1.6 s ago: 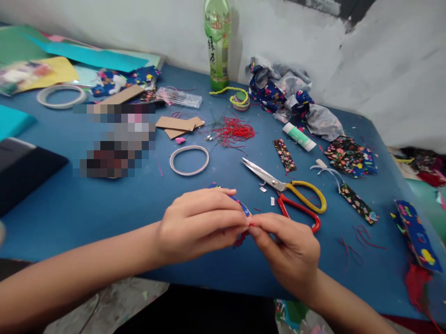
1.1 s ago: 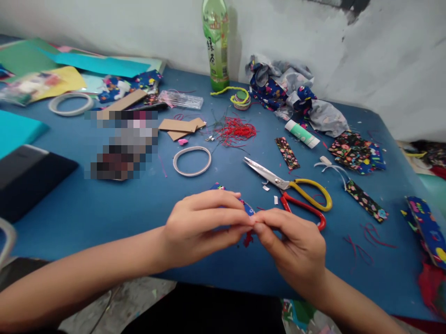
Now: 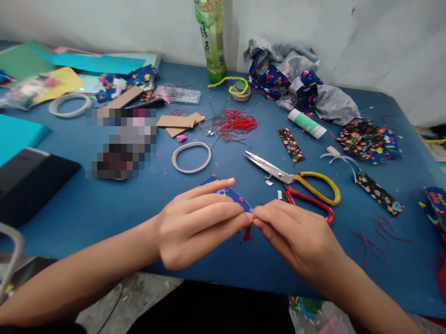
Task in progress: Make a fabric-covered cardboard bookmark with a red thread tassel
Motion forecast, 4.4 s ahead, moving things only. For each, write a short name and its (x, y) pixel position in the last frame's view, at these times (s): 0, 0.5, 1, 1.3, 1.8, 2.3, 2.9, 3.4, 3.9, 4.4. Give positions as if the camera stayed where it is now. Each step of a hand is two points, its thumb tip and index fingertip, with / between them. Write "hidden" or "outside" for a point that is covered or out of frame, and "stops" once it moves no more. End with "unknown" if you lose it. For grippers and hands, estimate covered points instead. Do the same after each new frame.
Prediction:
blue patterned fabric-covered bookmark: (230, 199) (235, 202) (226, 200) (224, 195) (220, 196) (220, 202) (220, 202) (223, 201) (226, 195) (220, 194)
red thread tassel: (247, 232) (250, 237) (249, 243) (255, 230) (252, 230) (250, 231) (247, 225) (250, 225) (252, 227) (252, 231)
left hand: (238, 223)/(250, 226) (236, 229)/(250, 231) (237, 231)/(249, 237) (250, 220)/(253, 223) (253, 221)/(248, 231) (251, 218)/(244, 234) (248, 214)/(245, 229) (248, 217)/(245, 230) (247, 219)/(246, 231) (245, 223)/(240, 230)
right hand: (259, 223)/(248, 221) (255, 230)/(248, 232) (255, 234)/(250, 239) (259, 222)/(255, 231) (258, 222)/(254, 225) (260, 227)/(250, 218) (252, 224)/(247, 217) (256, 216)/(251, 227) (256, 217)/(253, 228) (258, 219)/(255, 229)

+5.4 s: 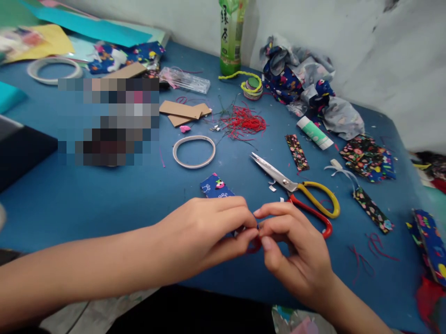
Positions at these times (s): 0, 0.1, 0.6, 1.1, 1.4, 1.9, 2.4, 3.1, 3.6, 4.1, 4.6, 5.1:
blue patterned fabric-covered bookmark: (226, 196) (226, 196) (229, 201) (235, 200) (237, 199) (239, 197) (236, 196) (236, 195) (233, 194) (229, 192) (230, 195) (235, 195)
red thread tassel: (255, 245) (256, 243) (255, 240) (252, 241) (253, 242) (249, 242) (251, 235) (250, 239) (247, 239) (242, 240) (243, 241) (245, 242)
left hand: (252, 231)/(249, 240) (252, 234)/(251, 242) (248, 240)/(250, 250) (255, 239)/(249, 253) (254, 243)/(247, 255) (243, 244)/(244, 255) (247, 237)/(246, 248) (247, 236)/(245, 246) (246, 239)/(241, 254) (243, 239)/(236, 251) (239, 243)/(231, 255) (241, 236)/(239, 251)
right hand: (266, 235)/(259, 241) (266, 237)/(259, 242) (261, 234)/(255, 241) (258, 240)/(251, 237) (256, 243)/(250, 238) (255, 238)/(248, 236) (256, 235)/(249, 234) (254, 235)/(250, 233) (254, 249)/(245, 239) (250, 249)/(240, 238) (247, 234)/(241, 238) (252, 233)/(249, 243)

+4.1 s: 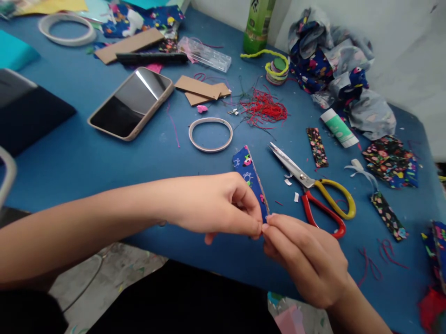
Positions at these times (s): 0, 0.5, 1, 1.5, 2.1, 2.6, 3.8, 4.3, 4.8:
blue patterned fabric-covered bookmark: (252, 181) (251, 185) (256, 185) (261, 184) (264, 182) (263, 183) (270, 182) stops
red thread tassel: (263, 232) (262, 233) (264, 234) (269, 231) (275, 228) (275, 227) (287, 218) (280, 219) (276, 229)
left hand: (265, 231)/(257, 242) (259, 234)/(250, 245) (260, 228)/(257, 242) (262, 224)/(264, 238) (279, 219)/(271, 234) (276, 220)/(270, 234) (265, 213)/(265, 222) (273, 218)/(277, 218) (280, 223)/(283, 233)
right hand: (271, 242)/(259, 229) (266, 226)/(259, 229) (272, 226)/(268, 236) (275, 222)/(271, 227) (288, 232)/(275, 219) (281, 224)/(275, 221) (295, 222)/(290, 225) (287, 219)/(280, 223) (286, 226)/(282, 220)

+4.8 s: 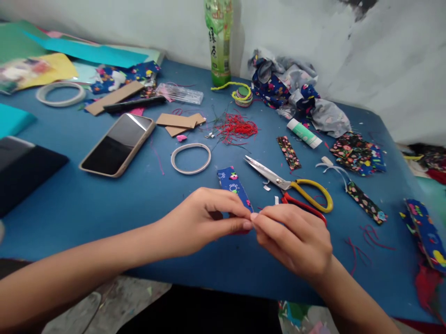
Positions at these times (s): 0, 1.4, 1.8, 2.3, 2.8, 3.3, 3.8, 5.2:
blue patterned fabric-covered bookmark: (235, 191) (233, 187) (237, 189) (243, 189) (245, 192) (242, 193) (241, 189) (240, 187)
red thread tassel: (247, 230) (250, 220) (248, 225) (250, 223) (250, 222) (240, 225) (240, 230) (245, 222)
left hand: (250, 224)/(254, 232) (241, 207)/(247, 219) (238, 208)/(243, 226) (243, 211)/(248, 223) (245, 207)/(241, 210) (245, 209)/(226, 215) (253, 216)/(238, 208) (247, 215)/(244, 209)
right hand: (256, 226)/(250, 220) (248, 225)/(245, 229) (251, 232)/(248, 245) (252, 229)/(248, 237) (248, 229)/(245, 233) (258, 222)/(260, 225) (251, 220)/(252, 224) (249, 218)/(247, 213)

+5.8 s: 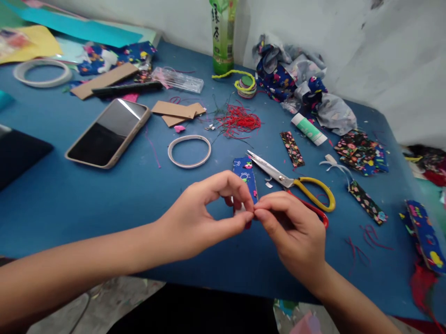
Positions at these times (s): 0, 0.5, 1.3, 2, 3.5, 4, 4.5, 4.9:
left hand: (252, 213)/(248, 206) (253, 215)/(248, 204) (251, 209)/(235, 203) (245, 210)/(248, 218) (248, 213)/(253, 214) (245, 213)/(246, 205) (246, 221)/(248, 199) (252, 215)/(248, 198)
right hand: (257, 210)/(254, 213) (257, 209)/(254, 214) (255, 209)/(253, 210) (250, 207)/(249, 210) (251, 208)/(255, 209) (257, 214)/(240, 208) (260, 215)/(234, 212) (258, 212)/(244, 217)

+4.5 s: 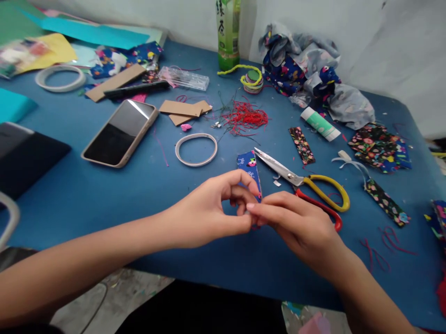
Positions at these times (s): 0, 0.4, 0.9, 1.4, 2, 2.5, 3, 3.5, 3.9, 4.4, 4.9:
blue patterned fabric-covered bookmark: (249, 178) (249, 178) (247, 176) (245, 176) (248, 183) (256, 197) (253, 194) (255, 194) (253, 194) (248, 189) (248, 186)
red thread tassel: (255, 224) (253, 226) (253, 223) (253, 226) (255, 232) (260, 253) (255, 244) (255, 246) (258, 232) hidden hidden
left hand: (254, 221)/(256, 198) (260, 214)/(256, 197) (255, 210)/(251, 199) (254, 216)/(245, 203) (261, 215)/(241, 206) (269, 229)/(244, 212) (263, 229)/(242, 214) (260, 238)/(239, 205) (263, 230)/(236, 193) (265, 223)/(223, 200) (262, 224)/(237, 231)
right hand: (268, 215)/(242, 211) (267, 212)/(252, 217) (267, 212)/(248, 214) (261, 219)/(249, 218) (262, 221)/(258, 224) (271, 227)/(269, 230) (266, 231)/(263, 236) (268, 234)/(263, 242) (270, 232)/(260, 233) (268, 226)/(258, 225) (269, 222)/(260, 219)

